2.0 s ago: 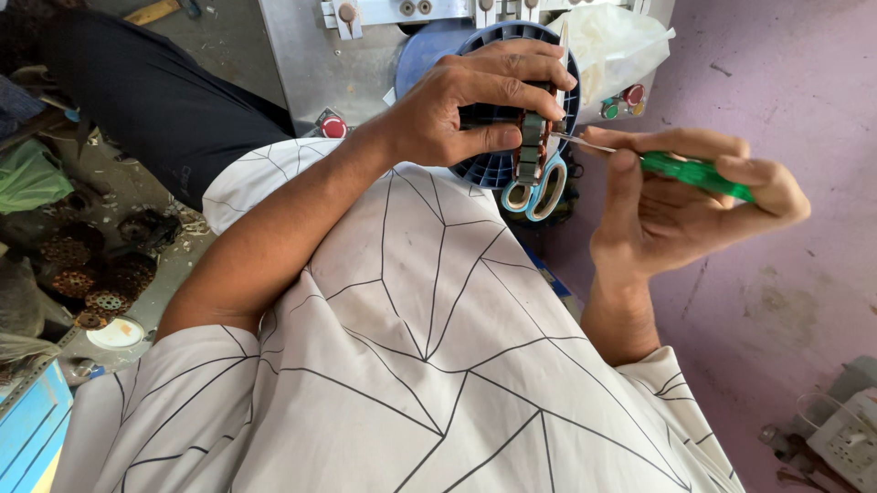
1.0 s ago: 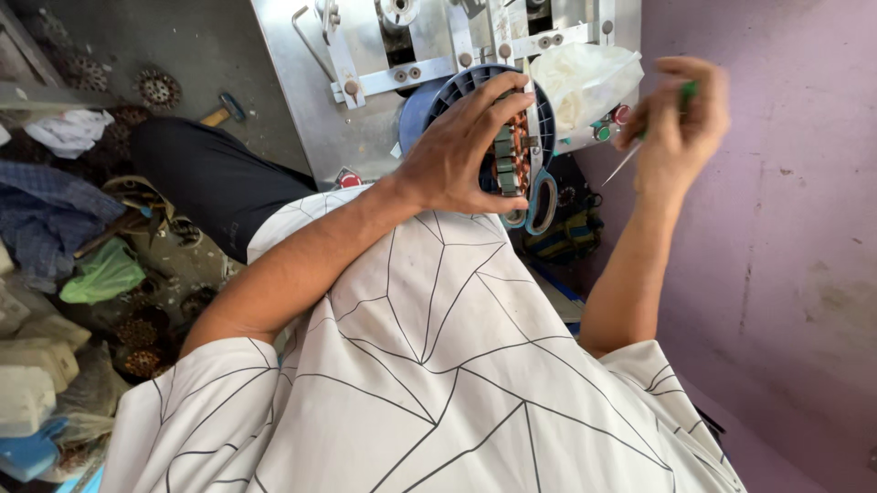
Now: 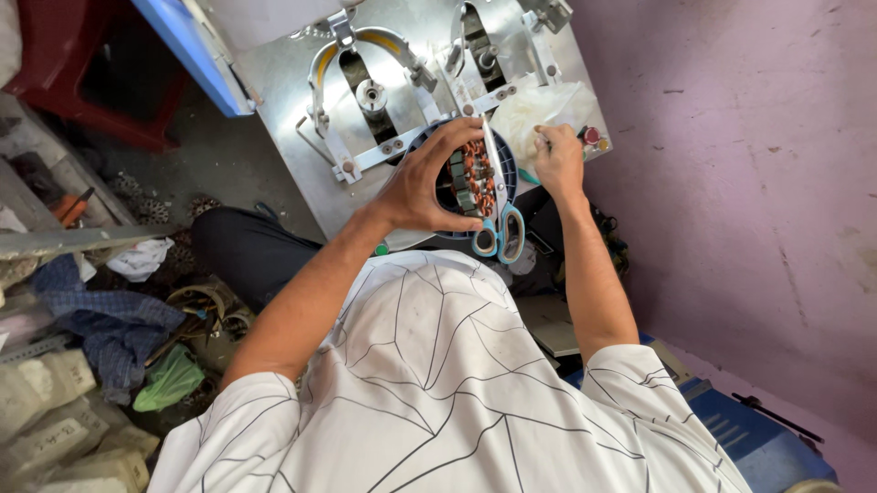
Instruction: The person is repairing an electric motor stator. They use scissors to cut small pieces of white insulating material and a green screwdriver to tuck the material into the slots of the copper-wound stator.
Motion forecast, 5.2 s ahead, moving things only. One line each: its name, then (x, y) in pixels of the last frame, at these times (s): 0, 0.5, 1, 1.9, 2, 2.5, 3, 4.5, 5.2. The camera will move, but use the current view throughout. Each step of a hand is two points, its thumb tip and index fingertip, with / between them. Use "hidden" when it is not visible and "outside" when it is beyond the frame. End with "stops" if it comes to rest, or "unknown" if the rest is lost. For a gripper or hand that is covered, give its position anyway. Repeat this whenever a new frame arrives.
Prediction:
green screwdriver: (569, 197) (562, 228) hidden hidden hidden hidden hidden hidden (512, 249)
blue-handled scissors: (499, 196) (499, 196) (500, 192) (499, 247) (492, 245) (491, 238) (496, 240) (490, 171) (490, 171)
small white insulation piece: hidden (503, 222) (451, 202) (448, 164) (451, 164) (444, 161) (453, 163) (465, 217) (468, 220)
left hand: (479, 228)/(480, 137) (495, 250)/(480, 200) (451, 207)/(446, 189) (450, 167)/(446, 155) (450, 167)/(446, 155) (442, 166)/(439, 156) (450, 168)/(449, 157) (461, 222)/(463, 212) (460, 221)/(461, 216)
right hand: (537, 139)/(537, 128) (522, 222)/(530, 218) (489, 236)/(506, 217) (486, 296)/(488, 268) (478, 297)/(483, 268) (482, 292)/(487, 270) (487, 295)/(494, 275) (475, 224)/(469, 218) (474, 220)/(476, 215)

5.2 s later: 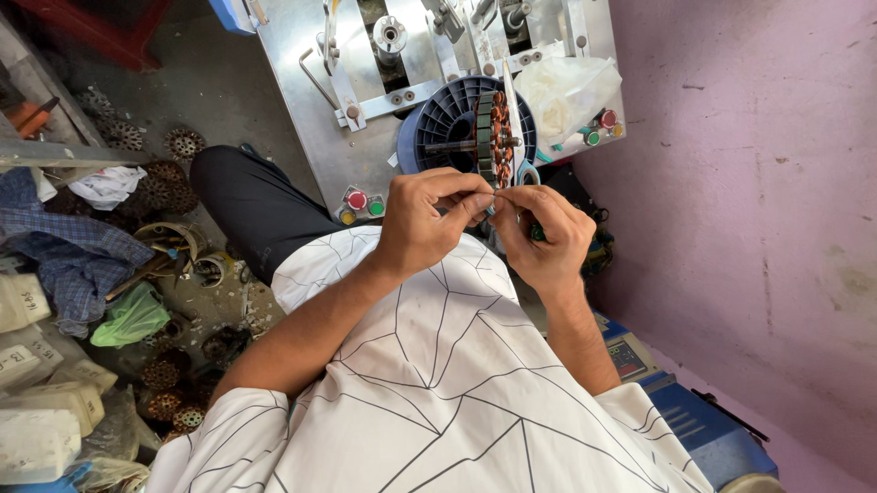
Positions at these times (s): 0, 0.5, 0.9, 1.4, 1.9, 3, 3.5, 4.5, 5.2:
green screwdriver: (539, 231) (549, 224) (545, 230) (538, 235) hidden (546, 212) hidden hidden (551, 173)
copper-wound motor stator: (493, 138) (493, 138) (493, 138) (493, 138) (493, 138) (497, 167) (492, 168) stops
small white insulation piece: (495, 196) (505, 196) (501, 201) (493, 195) (489, 194) (506, 170) (494, 167) stops
left hand: (486, 196)/(487, 190) (495, 197)/(500, 190) (496, 205)/(499, 198) (482, 201)/(489, 194) (479, 191)/(485, 189) (480, 179)/(504, 145) (484, 175)/(504, 147) (478, 192)/(497, 143) (476, 191)/(494, 141)
right hand: (501, 196)/(504, 191) (506, 194)/(515, 189) (505, 200)/(514, 194) (498, 203)/(502, 194) (495, 197)/(498, 189) (510, 181)/(517, 174) (502, 178)/(500, 165) (504, 176)/(509, 164) (496, 180)/(500, 163)

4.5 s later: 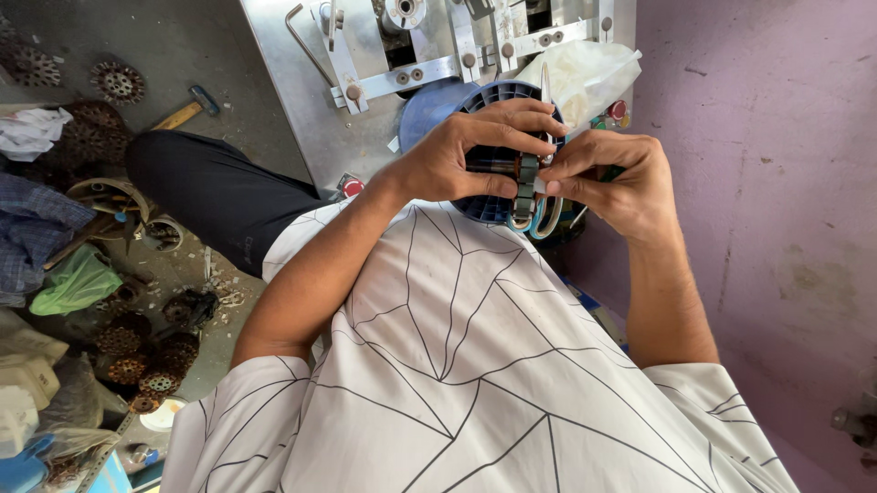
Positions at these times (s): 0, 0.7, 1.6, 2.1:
green screwdriver: hidden (601, 192) (601, 164) (599, 180)

